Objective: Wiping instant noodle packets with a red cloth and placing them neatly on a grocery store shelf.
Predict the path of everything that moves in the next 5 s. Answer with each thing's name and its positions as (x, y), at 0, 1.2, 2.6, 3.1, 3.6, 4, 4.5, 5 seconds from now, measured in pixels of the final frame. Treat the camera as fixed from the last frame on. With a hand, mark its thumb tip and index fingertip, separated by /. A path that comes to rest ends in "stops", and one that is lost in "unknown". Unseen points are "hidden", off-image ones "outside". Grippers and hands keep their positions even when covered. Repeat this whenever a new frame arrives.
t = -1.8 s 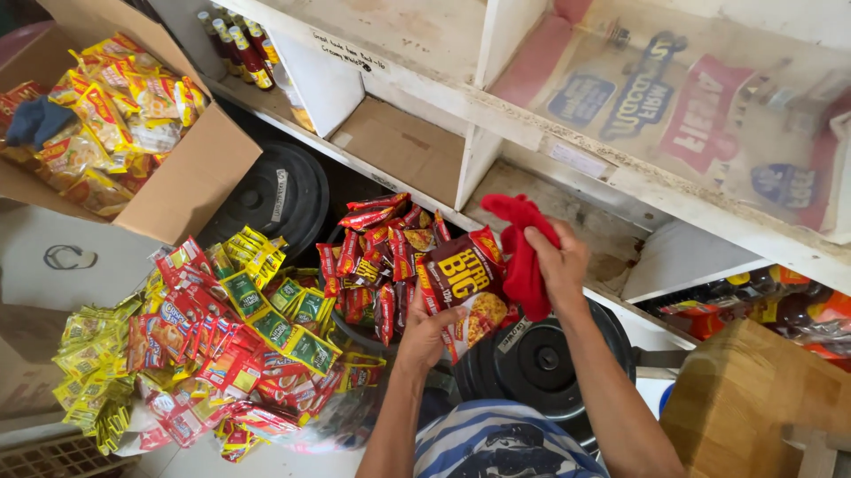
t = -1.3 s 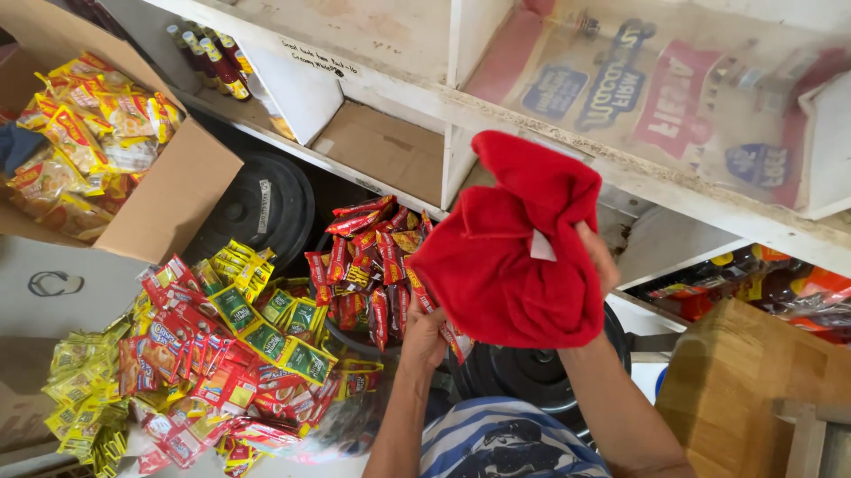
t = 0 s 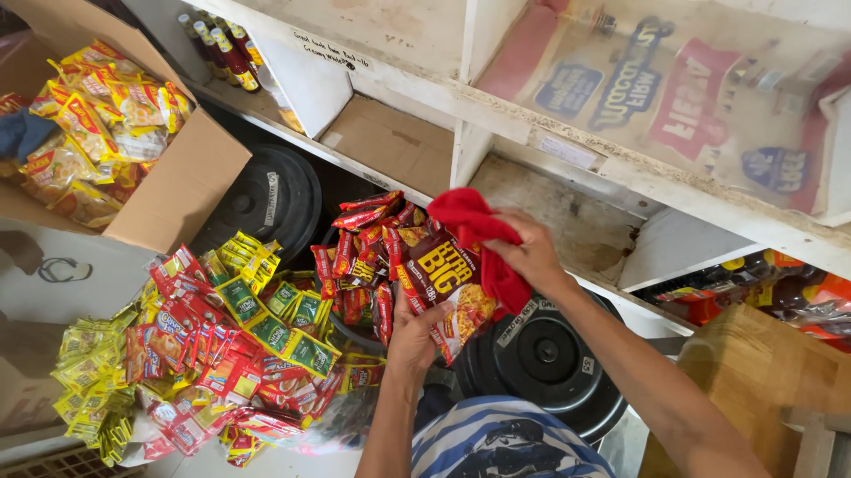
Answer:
red cloth: (487, 246) (436, 294) (517, 276) (433, 264) (466, 260) (463, 268) (512, 242) (502, 278)
maroon and red Xtra Big noodle packet: (447, 288) (422, 262) (432, 280) (431, 302) (428, 289) (418, 283) (436, 282) (447, 290)
left hand: (459, 308)/(426, 268) (423, 306)/(412, 283) (447, 302)/(417, 277) (459, 319)/(441, 289) (450, 305)/(422, 283) (437, 303)/(415, 283) (434, 308)/(419, 276) (465, 303)/(433, 269)
right hand: (478, 245)/(480, 221) (448, 350)/(435, 314) (509, 282)/(516, 259) (438, 288)/(427, 258) (458, 304)/(460, 273) (455, 316)/(459, 280) (529, 230)/(530, 219) (492, 291)/(497, 253)

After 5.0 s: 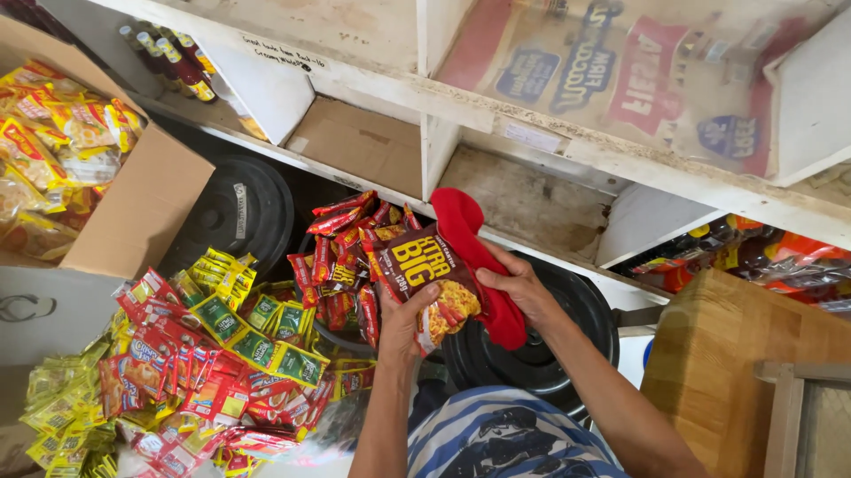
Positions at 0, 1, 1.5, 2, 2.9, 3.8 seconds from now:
red cloth: (479, 263) (442, 273) (461, 232) (532, 240) (571, 253) (713, 144)
maroon and red Xtra Big noodle packet: (425, 280) (438, 295) (455, 285) (463, 269) (505, 247) (511, 161)
left hand: (444, 290)/(410, 261) (390, 279)/(434, 267) (457, 325)/(432, 273) (461, 313)/(439, 260) (492, 270)/(469, 222) (485, 201)/(481, 160)
right hand: (470, 276)/(472, 239) (437, 317)/(420, 297) (456, 244)/(451, 219) (530, 229)/(533, 213) (566, 243)/(577, 216) (700, 168)/(732, 135)

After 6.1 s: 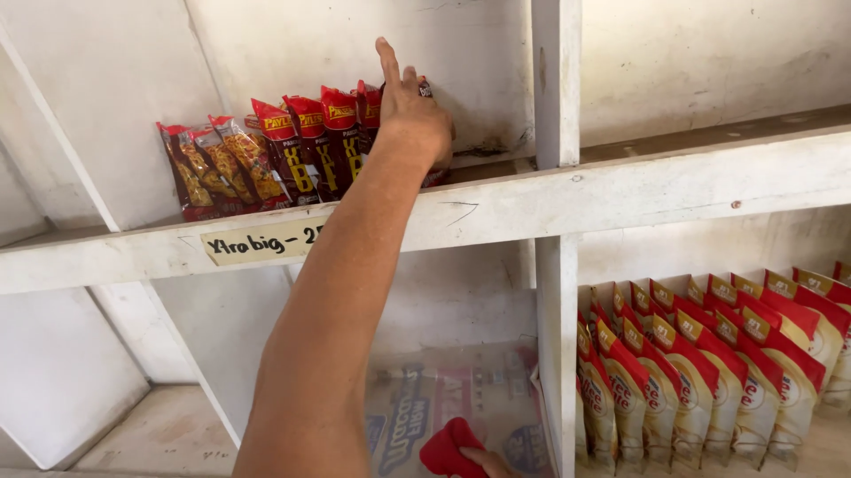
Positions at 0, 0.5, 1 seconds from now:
red cloth: hidden (455, 460) outside
maroon and red Xtra Big noodle packet: (431, 133) (417, 179) (417, 179)
left hand: (428, 154)/(416, 140) (474, 48)/(429, 97) unknown

